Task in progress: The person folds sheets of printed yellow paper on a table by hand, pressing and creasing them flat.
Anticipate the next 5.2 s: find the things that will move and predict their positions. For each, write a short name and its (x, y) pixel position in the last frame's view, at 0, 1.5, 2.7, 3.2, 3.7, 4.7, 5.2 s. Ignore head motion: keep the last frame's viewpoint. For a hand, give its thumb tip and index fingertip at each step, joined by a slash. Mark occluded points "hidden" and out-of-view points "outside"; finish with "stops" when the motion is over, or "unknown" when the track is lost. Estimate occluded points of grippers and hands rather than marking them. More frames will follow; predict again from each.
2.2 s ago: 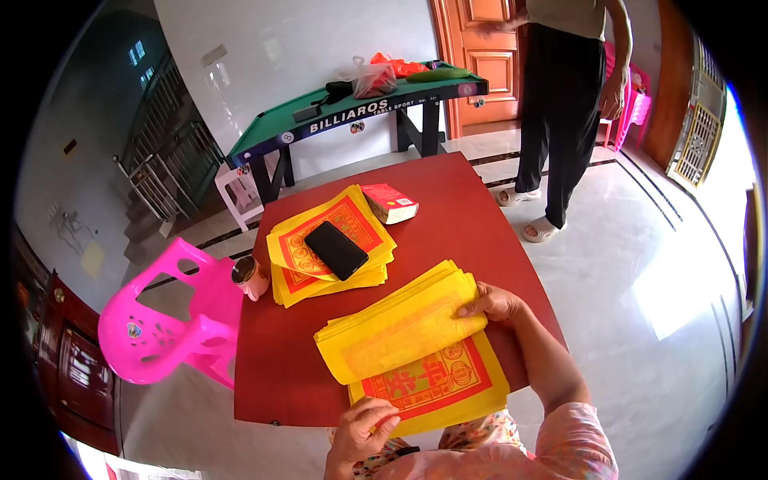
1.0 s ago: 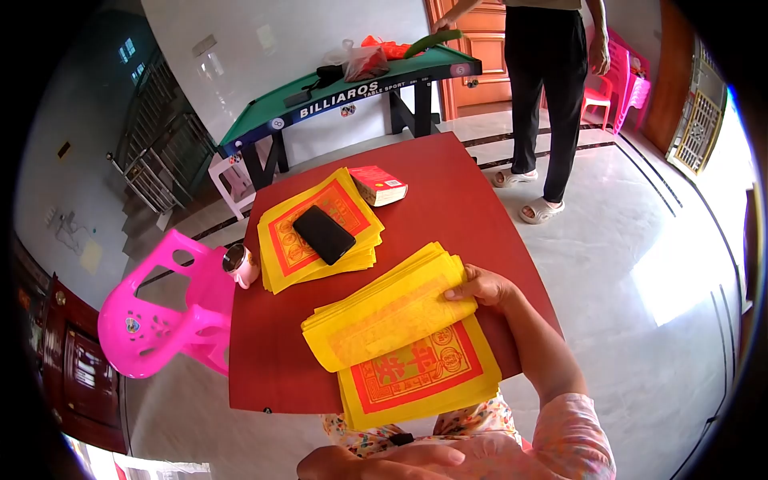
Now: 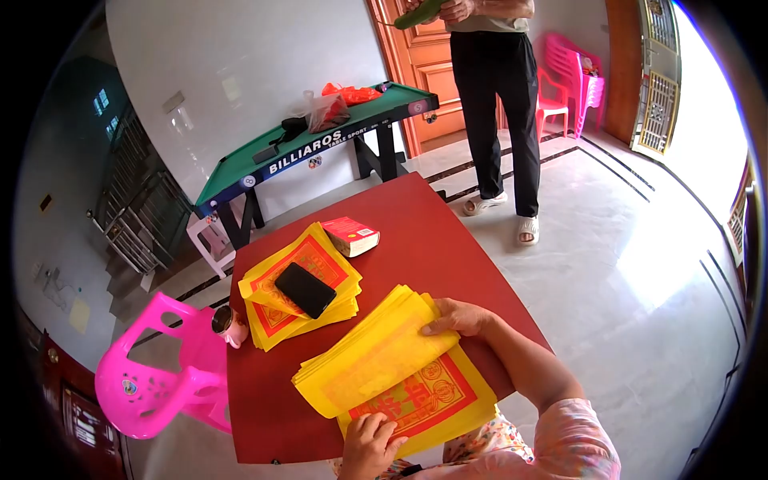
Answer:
left hand: (409, 438)/(396, 427) (408, 435)/(396, 425) (404, 458)/(400, 425) (401, 456)/(398, 426) (398, 454)/(395, 426) (382, 443)/(378, 436) (381, 453)/(377, 444)
right hand: (421, 330)/(407, 319) (426, 335)/(416, 332) stops

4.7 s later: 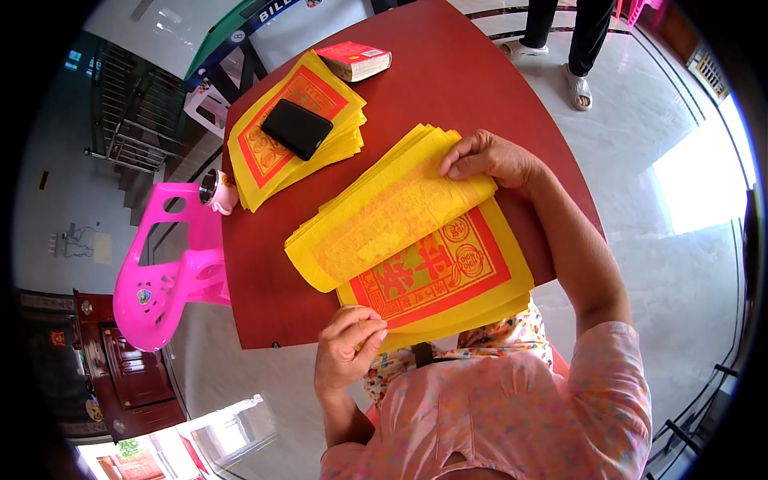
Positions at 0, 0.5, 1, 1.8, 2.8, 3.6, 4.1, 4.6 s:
stack of yellow paper sheets with red print: (410, 233) (409, 234) (406, 235) (408, 234) (408, 234) (393, 242) (394, 242) (405, 238)
left hand: (386, 332)/(380, 322) (384, 342)/(380, 330) (403, 350)/(398, 321) (410, 346)/(398, 318) (409, 337)/(396, 316) (385, 333)/(383, 327) (373, 317)/(362, 325) (361, 302)/(353, 320)

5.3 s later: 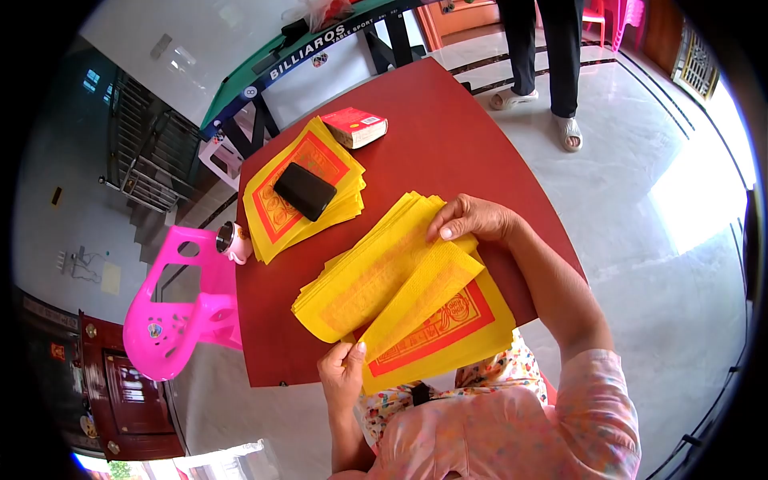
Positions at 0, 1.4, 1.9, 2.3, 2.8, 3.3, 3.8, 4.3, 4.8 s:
left hand: (361, 342)/(352, 361) (363, 342)/(359, 353) (364, 342)/(359, 352) (359, 340)/(354, 352) (356, 347)/(352, 353) (324, 329)/(321, 337) (305, 330)/(295, 323) (396, 383)/(385, 357) (401, 387)/(393, 350)
right hand: (436, 234)/(426, 240) (439, 247)/(425, 242) (439, 246)/(425, 241) (455, 252)/(426, 241) (441, 250)/(427, 243) (447, 240)/(430, 240) (438, 241)/(424, 235) (432, 234)/(411, 206) (433, 234)/(416, 225)

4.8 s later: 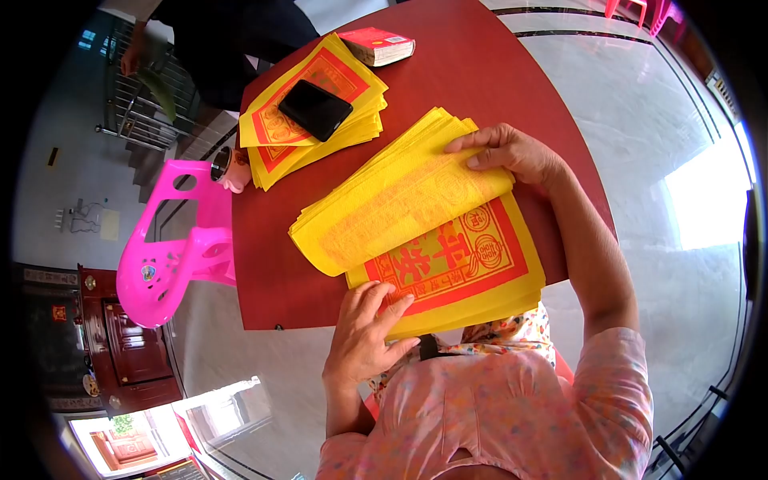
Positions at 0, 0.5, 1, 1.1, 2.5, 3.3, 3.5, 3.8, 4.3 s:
left hand: (413, 341)/(408, 297) (387, 329)/(390, 300) (358, 300)/(350, 292) (350, 293)/(342, 288) (364, 301)/(352, 287) (409, 340)/(411, 297) stops

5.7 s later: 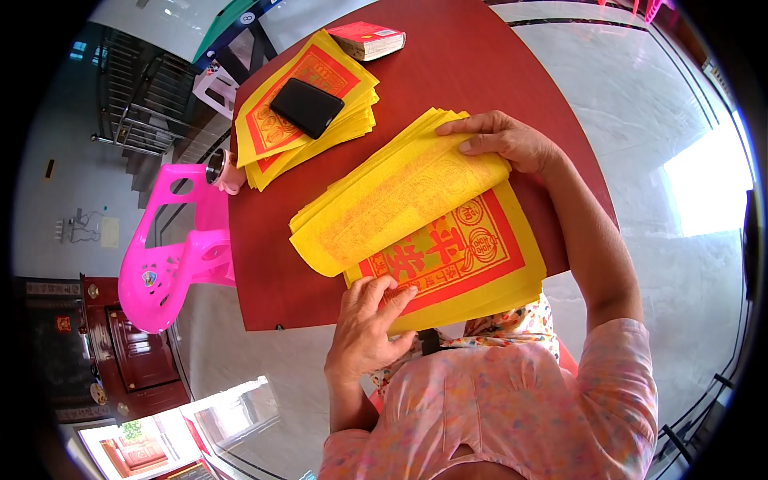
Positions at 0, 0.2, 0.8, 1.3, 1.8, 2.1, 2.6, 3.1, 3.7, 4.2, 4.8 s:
left hand: (406, 333)/(413, 290) (406, 333)/(413, 291) (407, 335)/(411, 291) (370, 317)/(365, 290) (354, 314)/(353, 297) (356, 312)/(352, 294) (358, 309)/(352, 295) (353, 302)/(350, 289) (366, 311)/(348, 287) (386, 325)/(368, 300) (384, 329)/(369, 303)

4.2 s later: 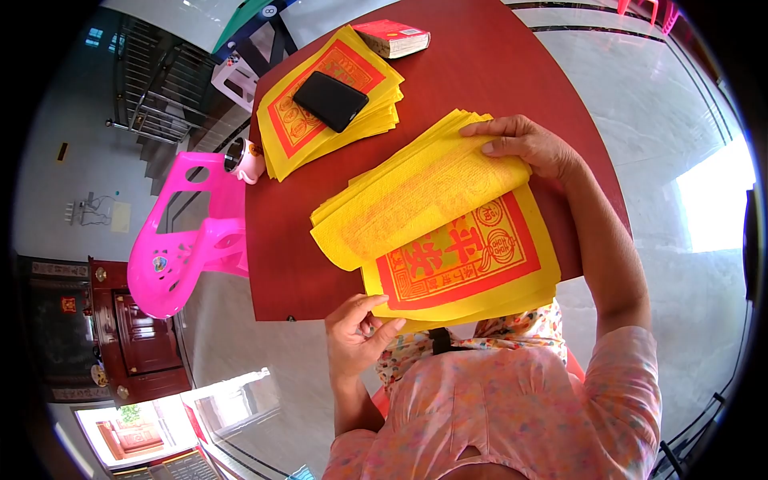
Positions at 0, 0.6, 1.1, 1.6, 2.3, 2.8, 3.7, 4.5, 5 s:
left hand: (401, 321)/(385, 295) (399, 325)/(385, 298) (406, 328)/(388, 298) (407, 322)/(385, 297) (361, 279)/(356, 276) (328, 236)/(333, 258) (411, 338)/(412, 291) (411, 333)/(413, 288) (411, 332)/(414, 288)
right hand: (482, 149)/(460, 136) (481, 149)/(461, 136) (482, 149)/(460, 136) (482, 149)/(461, 138) (484, 149)/(461, 139) (499, 106)/(471, 138) (484, 151)/(461, 115) (484, 152)/(459, 131) (483, 153)/(460, 132)

